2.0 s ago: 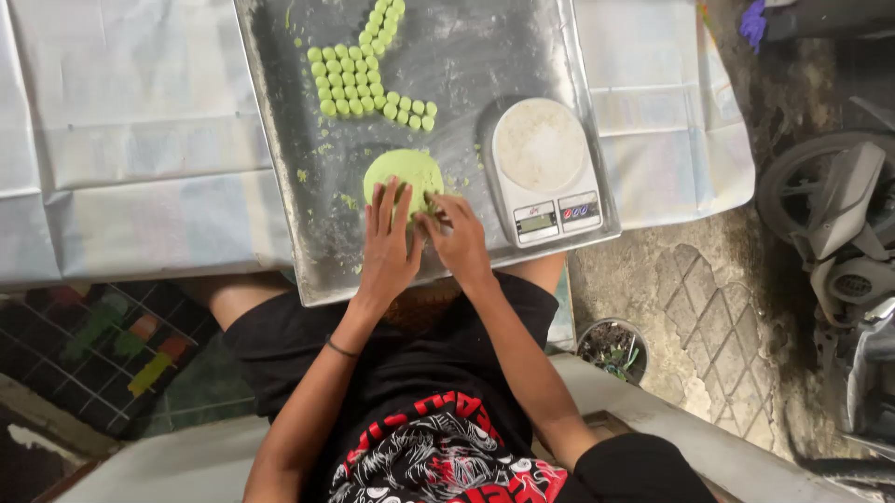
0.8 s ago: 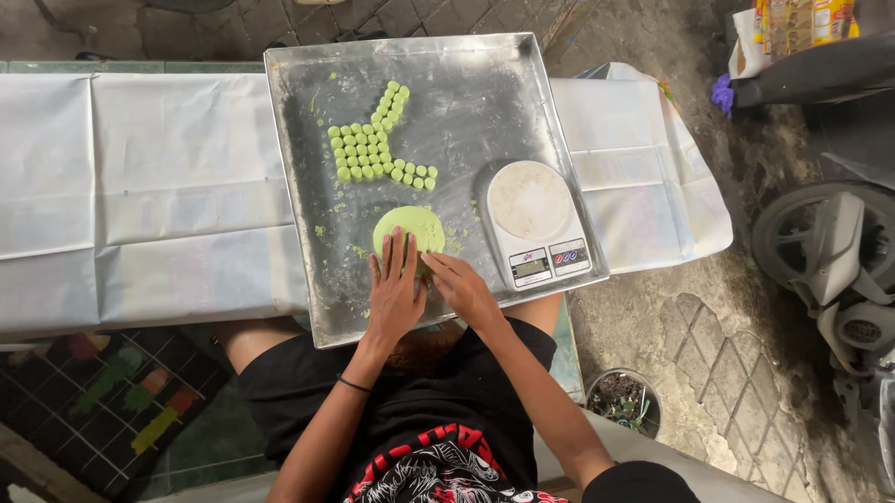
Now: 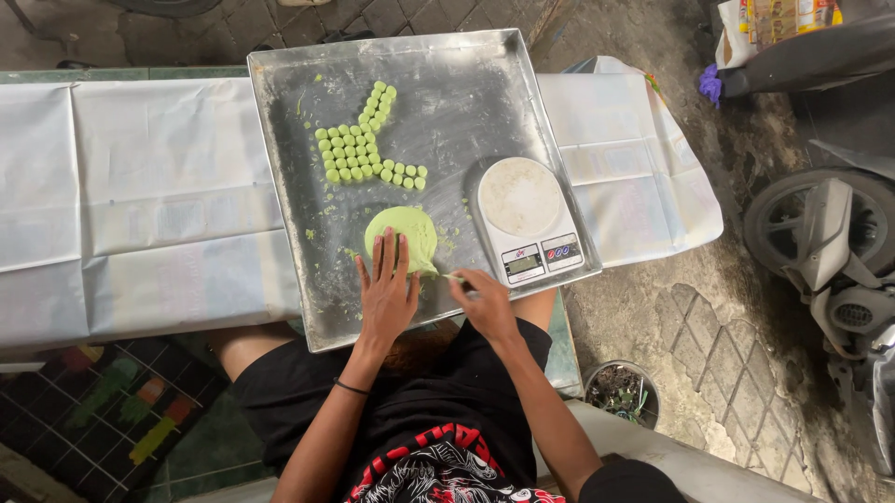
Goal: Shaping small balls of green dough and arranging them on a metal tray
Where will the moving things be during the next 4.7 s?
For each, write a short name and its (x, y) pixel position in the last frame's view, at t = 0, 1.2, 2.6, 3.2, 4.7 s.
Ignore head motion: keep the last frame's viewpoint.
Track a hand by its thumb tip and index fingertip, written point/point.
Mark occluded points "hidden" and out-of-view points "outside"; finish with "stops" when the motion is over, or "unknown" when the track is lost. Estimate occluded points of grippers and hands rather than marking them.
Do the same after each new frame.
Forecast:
small green dough ball: (454, 278) (524, 210) (524, 209) (524, 211) (420, 287)
left hand: (416, 273)/(407, 236) (413, 273)/(404, 236) (414, 273)/(404, 237) (413, 275)/(404, 239) (424, 295)/(423, 278)
right hand: (448, 282)/(448, 276) (520, 203)/(524, 205) (490, 261)/(488, 256) (528, 209)/(528, 206) (425, 278)/(429, 263)

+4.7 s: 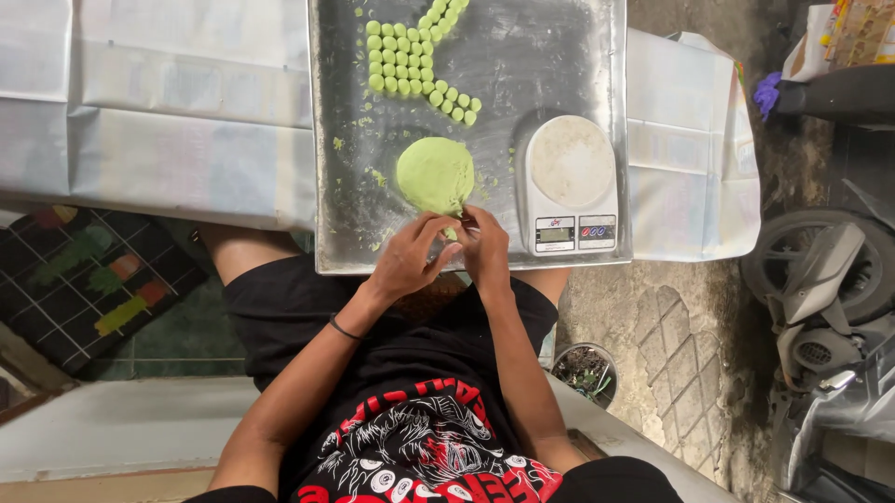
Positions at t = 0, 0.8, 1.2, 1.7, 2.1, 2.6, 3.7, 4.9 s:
small green dough ball: (452, 233) (446, 229) (449, 231) (457, 227) (447, 242) (450, 251) (442, 239) (454, 243)
left hand: (458, 244)/(461, 224) (441, 232)/(451, 218) (443, 236)/(450, 217) (452, 240)/(452, 218) (447, 243)/(450, 222) (454, 253)/(460, 220) stops
right hand: (454, 223)/(462, 209) (461, 223)/(466, 216) (480, 228)/(484, 225) (459, 231)/(463, 216) (449, 244)/(449, 238) (452, 244)/(452, 242) (457, 232)/(448, 230) (456, 235)/(453, 234)

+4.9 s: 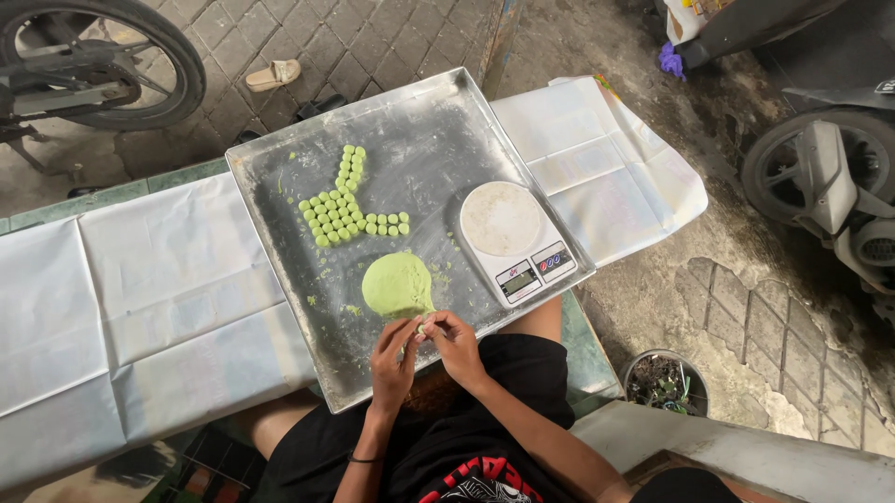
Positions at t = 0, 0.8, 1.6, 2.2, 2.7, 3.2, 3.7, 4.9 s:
left hand: (420, 335)/(420, 317) (416, 337)/(413, 330) (408, 334)/(410, 334) (423, 337)/(419, 332) (409, 332)/(412, 334) (419, 335)/(419, 330) stops
right hand: (423, 322)/(421, 323) (420, 328)/(418, 328) (414, 336)/(415, 327) (427, 323)/(429, 325) (414, 339)/(420, 338) (422, 328)/(424, 322) (418, 336)/(424, 331) (426, 322)/(429, 326)

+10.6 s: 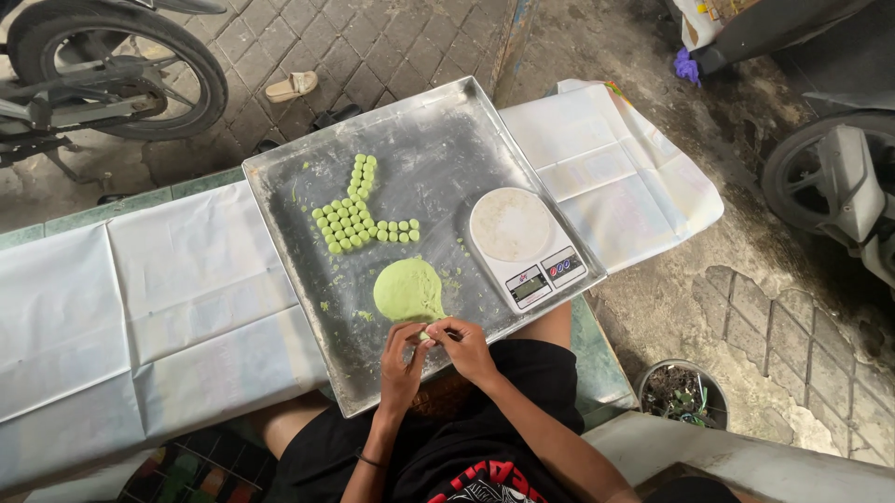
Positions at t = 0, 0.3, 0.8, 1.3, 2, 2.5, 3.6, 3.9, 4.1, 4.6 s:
small green dough ball: (425, 335) (422, 336) (430, 228) (419, 222) stops
small green dough ball: hidden hidden hidden hidden hidden hidden (468, 325) (493, 298) (498, 284) (515, 254)
left hand: (428, 339)/(424, 324) (428, 337)/(419, 325) (424, 336)/(417, 320) (423, 335)/(419, 319) (429, 335)/(415, 301) stops
right hand: (429, 326)/(427, 332) (414, 349)/(418, 334) (428, 231)/(431, 222) (420, 232)/(416, 215) (419, 307)/(420, 282) (428, 307)/(426, 301) (493, 313)/(468, 319) (489, 303)/(491, 295) (493, 291)/(504, 266) (507, 256)/(511, 249)

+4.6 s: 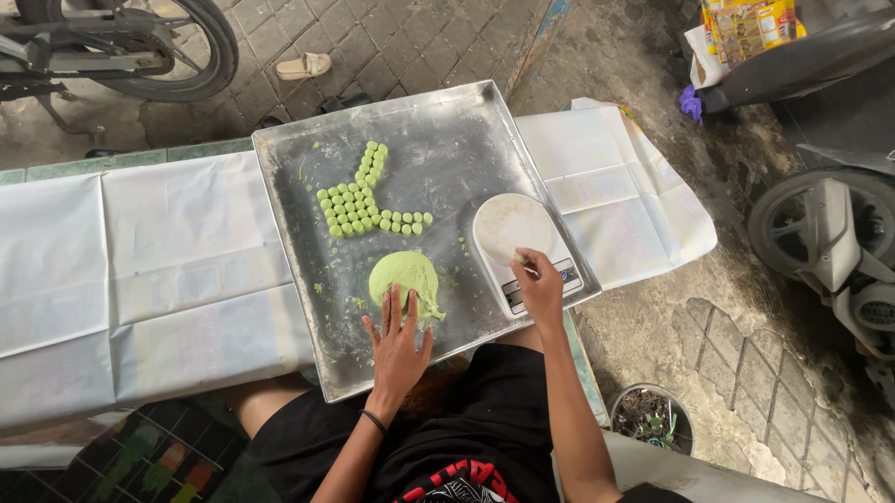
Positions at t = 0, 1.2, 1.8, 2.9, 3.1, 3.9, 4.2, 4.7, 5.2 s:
small green dough ball: (520, 258) (510, 237) (510, 237) (504, 237) (502, 240) (423, 321) (418, 323) (422, 326) (424, 338)
left hand: (428, 331)/(415, 291) (428, 334)/(417, 292) (428, 330)/(417, 290) (429, 331)/(417, 292) (429, 332)/(417, 293) (425, 332)/(418, 314) (417, 328)/(416, 316) (415, 327)/(419, 331) (423, 338)/(419, 334)
right hand: (512, 259)/(515, 253) (429, 307)/(428, 301) (475, 307)/(473, 302) (498, 242)/(505, 233) (495, 240)/(503, 236) (428, 316)/(425, 322) (421, 326)/(420, 319) (424, 329)/(424, 319) (428, 333)/(422, 335)

